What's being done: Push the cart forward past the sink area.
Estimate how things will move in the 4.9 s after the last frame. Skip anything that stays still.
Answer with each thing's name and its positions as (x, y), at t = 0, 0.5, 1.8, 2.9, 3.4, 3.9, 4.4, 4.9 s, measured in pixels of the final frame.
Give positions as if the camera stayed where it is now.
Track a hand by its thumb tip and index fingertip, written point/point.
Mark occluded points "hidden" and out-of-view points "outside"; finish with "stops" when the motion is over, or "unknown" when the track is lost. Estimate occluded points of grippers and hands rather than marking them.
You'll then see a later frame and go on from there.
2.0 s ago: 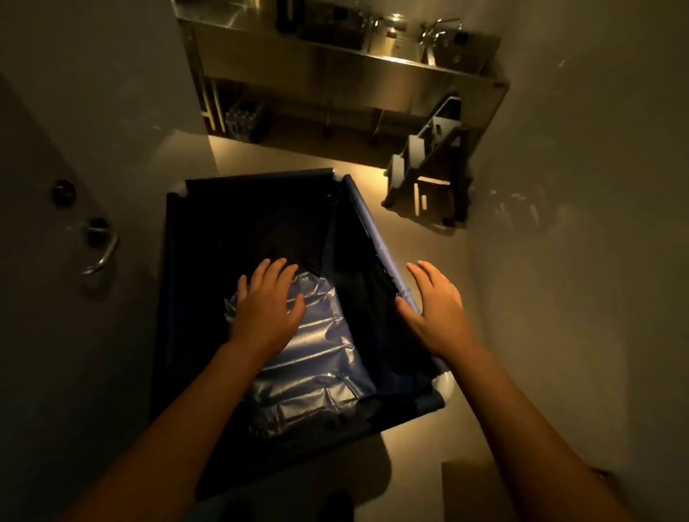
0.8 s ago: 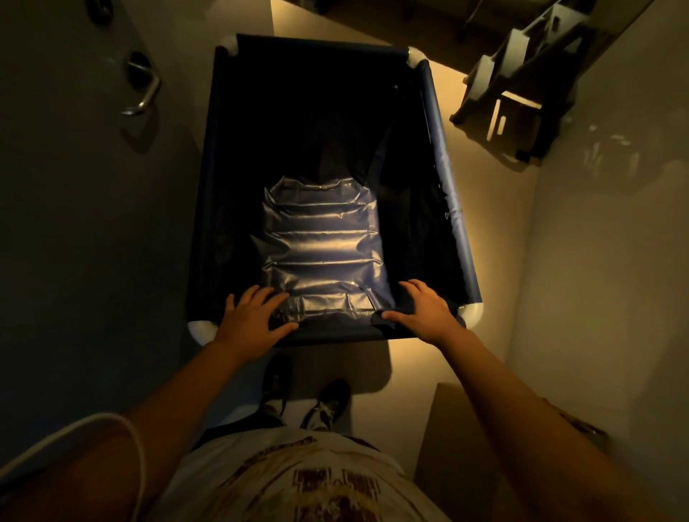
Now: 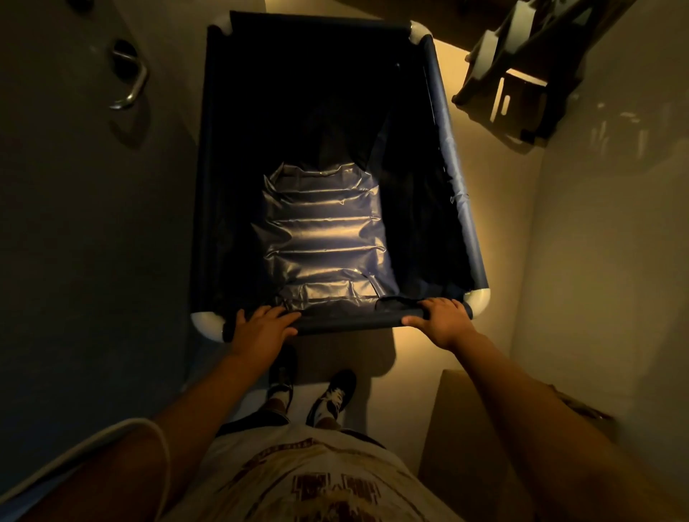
dark blue fabric laundry cart: (329, 176) (336, 168) (369, 157) (429, 84) (449, 61) (451, 15) outside outside
left hand: (294, 327)/(297, 311) (283, 309)/(289, 293) (271, 257)/(280, 248) (325, 187)/(324, 172) (347, 162)/(342, 149) (363, 132)/(358, 123) (377, 107)/(369, 100) (391, 87)/(384, 78)
right hand: (403, 315)/(418, 303) (394, 308)/(411, 305) (379, 309)/(388, 302) (416, 230)/(419, 222) (435, 220)/(437, 199) (454, 181)/(454, 165) (454, 127)/(463, 128) (470, 103)/(474, 103)

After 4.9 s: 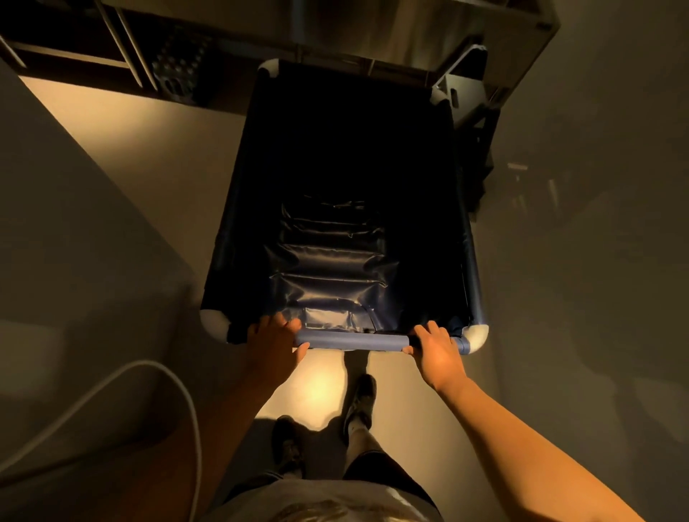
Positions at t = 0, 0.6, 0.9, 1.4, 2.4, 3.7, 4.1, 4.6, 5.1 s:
dark blue fabric laundry cart: (347, 209) (344, 158) (334, 141) (306, 103) (282, 36) (318, 90) (330, 108) (331, 99) (322, 78)
left hand: (304, 349)/(293, 334) (322, 285)/(308, 275) (324, 263)/(310, 255) (315, 218)/(303, 212) (286, 139)/(272, 133) (328, 200)/(315, 195) (334, 224)/(321, 216) (325, 212)/(314, 203) (312, 183)/(303, 174)
right hand: (410, 346)/(414, 335) (413, 272)/(415, 262) (409, 243)/(410, 235) (393, 192)/(392, 185) (354, 125)/(351, 116) (395, 179)/(389, 166) (405, 200)/(398, 188) (401, 193)/(392, 182) (390, 171)/(384, 162)

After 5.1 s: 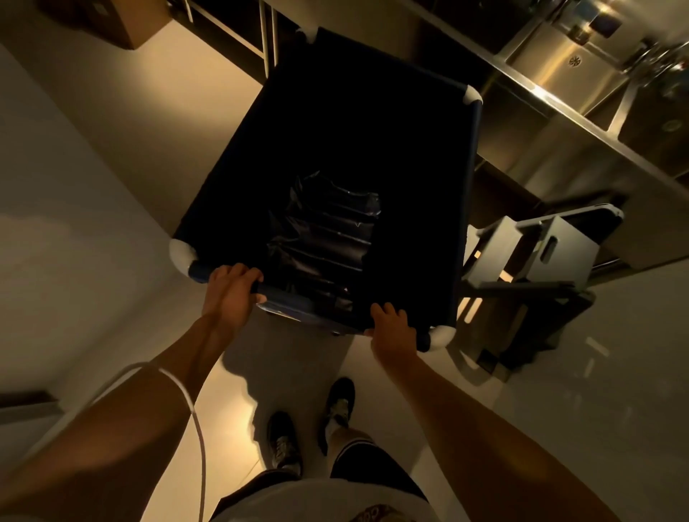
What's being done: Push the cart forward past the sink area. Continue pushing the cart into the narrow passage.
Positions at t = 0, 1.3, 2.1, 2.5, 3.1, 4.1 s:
dark blue fabric laundry cart: (347, 187) (322, 94) (278, 49) (263, 31) (253, 1) outside
left hand: (261, 298)/(259, 280) (318, 214)/(305, 205) (313, 163)/(298, 158) (304, 143)/(290, 140) (284, 113)/(269, 113) (237, 63)/(226, 64)
right hand: (368, 331)/(372, 313) (405, 199)/(397, 186) (382, 136)/(376, 127) (369, 115)/(363, 106) (346, 81)/(342, 78) (297, 32)/(296, 30)

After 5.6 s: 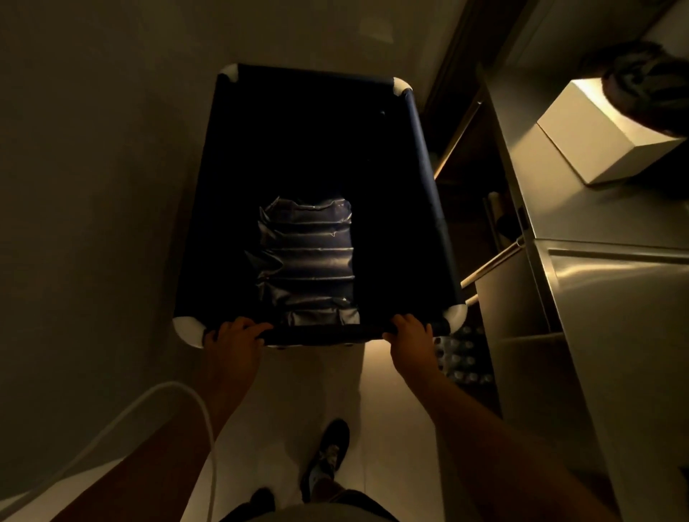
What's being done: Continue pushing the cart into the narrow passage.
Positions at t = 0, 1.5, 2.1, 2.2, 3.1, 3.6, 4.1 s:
dark blue fabric laundry cart: (318, 205) (302, 79) (304, 55) (303, 55) (301, 84) (305, 104) (314, 135)
left hand: (259, 338)/(269, 327) (257, 173)/(267, 170) (262, 150)/(270, 145) (263, 150)/(271, 145) (256, 182)/(266, 177) (250, 203)/(260, 197) (242, 236)/(246, 228)
right hand: (389, 332)/(387, 321) (362, 179)/(361, 172) (359, 147)/(359, 144) (359, 147)/(359, 144) (358, 184)/(360, 179) (359, 209)/(360, 203) (361, 249)/(356, 244)

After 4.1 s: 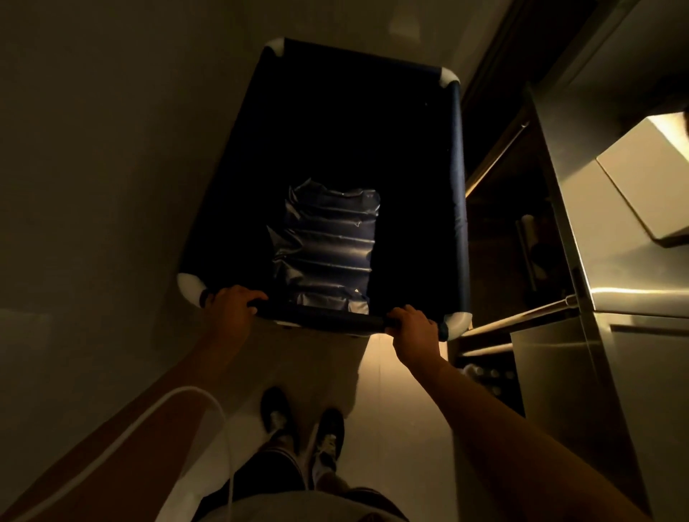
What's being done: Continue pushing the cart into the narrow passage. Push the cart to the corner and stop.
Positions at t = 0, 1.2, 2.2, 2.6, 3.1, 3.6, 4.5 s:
dark blue fabric laundry cart: (340, 192) (329, 264) (299, 333) (270, 368) (242, 410) (226, 412) (220, 364)
left hand: (255, 310)/(261, 296) (205, 358)/(216, 337) (159, 440)/(160, 415) (132, 494)/(134, 463) outside/(104, 514) outside outside/(123, 512)
right hand: (391, 327)/(385, 318) (331, 425)/(332, 413) (282, 512)/(292, 487) outside outside outside outside/(297, 512)

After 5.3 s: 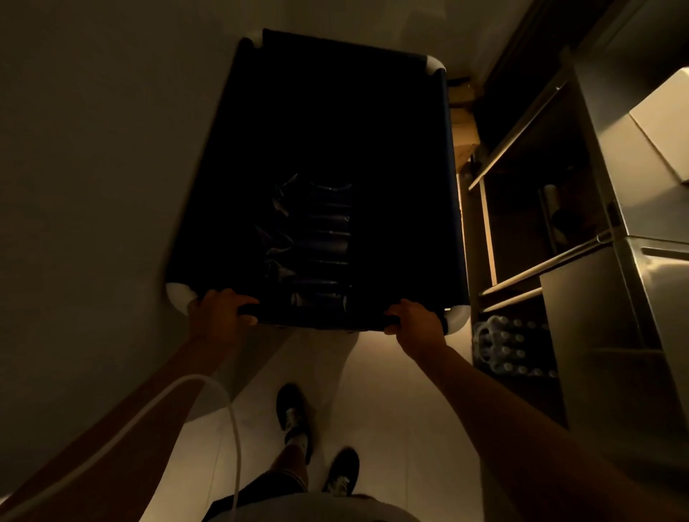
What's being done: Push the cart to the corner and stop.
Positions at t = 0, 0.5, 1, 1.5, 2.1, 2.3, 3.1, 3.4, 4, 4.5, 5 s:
dark blue fabric laundry cart: (327, 183) (330, 134) (343, 81) (349, 43) (347, 2) outside outside outside outside outside outside
left hand: (255, 319)/(255, 303) (267, 252)/(267, 239) (280, 188)/(279, 179) (291, 136)/(286, 134) (299, 92)/(296, 91) (300, 78)/(298, 79) (307, 45)/(304, 46) (306, 45)/(303, 45) (307, 44)/(304, 44) (306, 43)/(303, 43) (305, 49)/(302, 49)
right hand: (389, 326)/(387, 313) (393, 264)/(387, 253) (391, 201)/(388, 192) (394, 151)/(386, 144) (391, 107)/(388, 104) (391, 95)/(389, 91) (393, 60)/(388, 59) (392, 62)/(388, 62) (388, 61)/(389, 59) (389, 56)/(397, 51) (389, 59)/(394, 50)

